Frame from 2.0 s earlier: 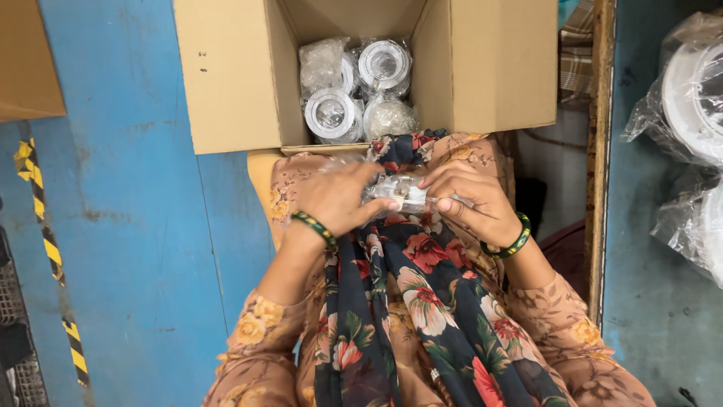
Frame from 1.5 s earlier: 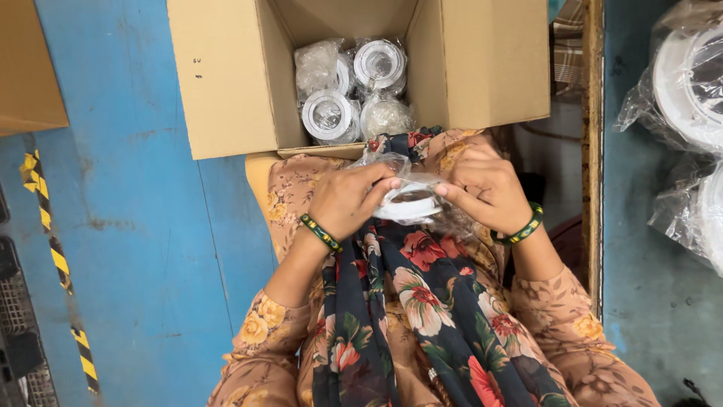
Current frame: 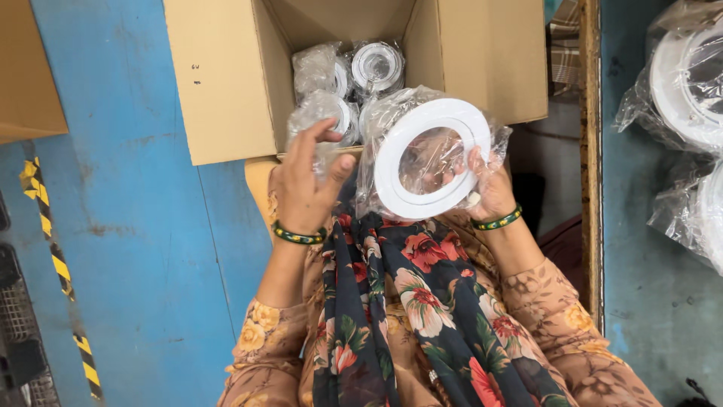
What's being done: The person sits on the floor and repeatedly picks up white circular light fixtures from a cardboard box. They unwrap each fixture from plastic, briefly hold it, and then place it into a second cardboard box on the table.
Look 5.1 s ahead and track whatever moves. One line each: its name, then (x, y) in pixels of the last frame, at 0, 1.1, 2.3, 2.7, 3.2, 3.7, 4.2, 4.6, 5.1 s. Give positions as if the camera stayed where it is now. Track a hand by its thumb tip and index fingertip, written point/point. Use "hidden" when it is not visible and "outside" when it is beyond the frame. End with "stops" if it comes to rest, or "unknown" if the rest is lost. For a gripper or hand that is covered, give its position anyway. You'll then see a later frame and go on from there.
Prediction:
white ring light fixture: (432, 158) (450, 146) (419, 157) (414, 168) (413, 162) (416, 162) (418, 163) (415, 163) (411, 162)
clear plastic wrapper: (412, 150) (295, 147) (393, 194) (392, 201) stops
left hand: (354, 157)/(331, 118) (252, 134)/(245, 114) (359, 150)/(368, 140) (377, 161)/(377, 157) (350, 148)/(369, 139) (342, 146)/(373, 152) (344, 149)/(375, 156) (343, 147)/(372, 154) (342, 147)/(368, 151)
right hand: (475, 151)/(468, 152) (513, 141)/(476, 136) (500, 140)/(440, 138) (479, 144)/(434, 148) (524, 137)/(438, 138) (522, 137)/(439, 142) (518, 140)/(441, 140) (521, 142)/(439, 145) (510, 140)/(434, 141)

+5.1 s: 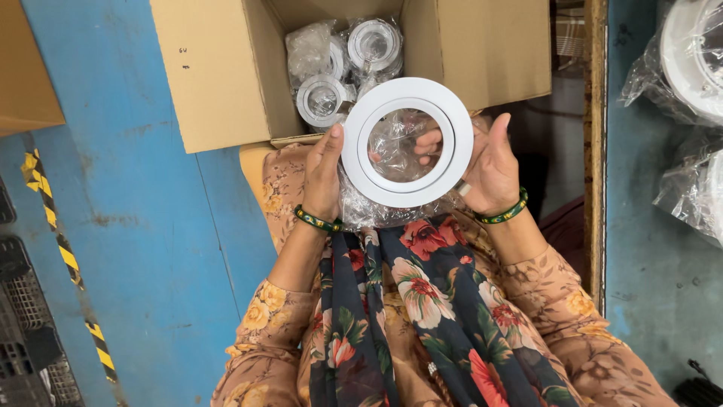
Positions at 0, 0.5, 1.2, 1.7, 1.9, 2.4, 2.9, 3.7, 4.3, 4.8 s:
white ring light fixture: (407, 142) (407, 141) (397, 149) (394, 156) (393, 158) (390, 164) (390, 166) (475, 239) hidden hidden
clear plastic wrapper: (390, 184) (389, 185) (375, 185) (375, 186) (374, 187) (367, 189) (369, 188) (358, 165) (495, 22) hidden
left hand: (334, 129)/(362, 132) (347, 129)/(363, 125) (353, 137)/(359, 130) (351, 139)/(356, 132) (351, 140)/(355, 132) (343, 140)/(349, 133) (315, 135)/(340, 140) (336, 136)/(342, 135) (453, 49)/(469, 12) unknown
right hand: (511, 114)/(431, 119) (508, 113)/(432, 119) (428, 160)/(424, 130) (426, 169)/(418, 121) (425, 169)/(416, 125) (426, 171)/(414, 133) (439, 159)/(414, 139) (517, 143)/(466, 158) outside outside

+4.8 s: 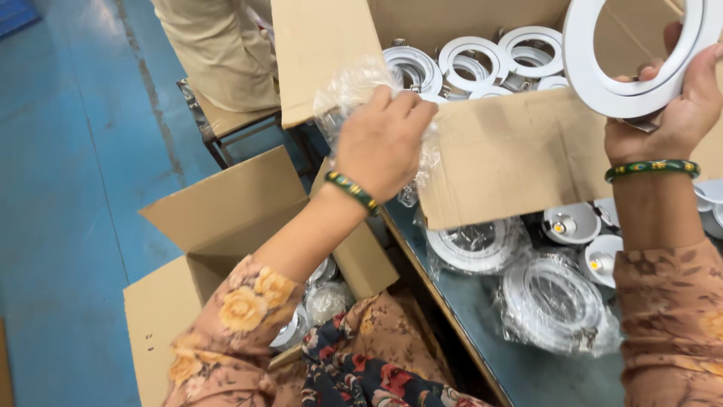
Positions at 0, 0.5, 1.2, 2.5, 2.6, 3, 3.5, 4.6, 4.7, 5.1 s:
white ring light fixture: (642, 40) outside outside (480, 26) (480, 27) (478, 32) (465, 43) hidden hidden hidden
clear plastic wrapper: (361, 119) (366, 109) (372, 90) (376, 90) (376, 90) (375, 89) (366, 105) (266, 379) (273, 380) (294, 381)
left hand: (416, 132)/(432, 110) (431, 135)/(431, 117) (437, 101)/(442, 86) (435, 105)/(446, 87) (436, 105)/(445, 87) (434, 105)/(445, 87) (437, 135)/(434, 103) (244, 366)/(227, 365) (257, 367)/(228, 364) (288, 395)/(267, 371)
right hand: (718, 52)/(680, 40) (668, 4)/(639, 27) (468, 67)/(468, 40) (468, 90)/(466, 60) (467, 91)/(466, 60) (466, 84)/(457, 64) unknown

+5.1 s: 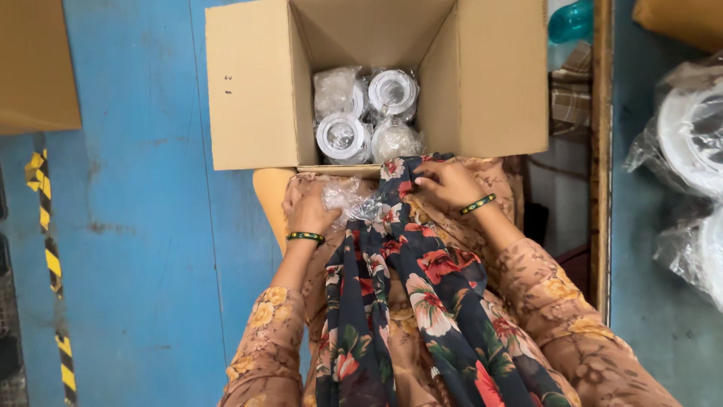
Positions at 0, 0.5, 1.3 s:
clear plastic wrapper: (348, 201) (320, 160) (342, 173)
left hand: (340, 211)/(321, 182) (320, 183)/(322, 160) (346, 183)/(333, 172)
right hand: (420, 180)/(419, 170) (419, 167)/(420, 164) (402, 166)/(409, 165)

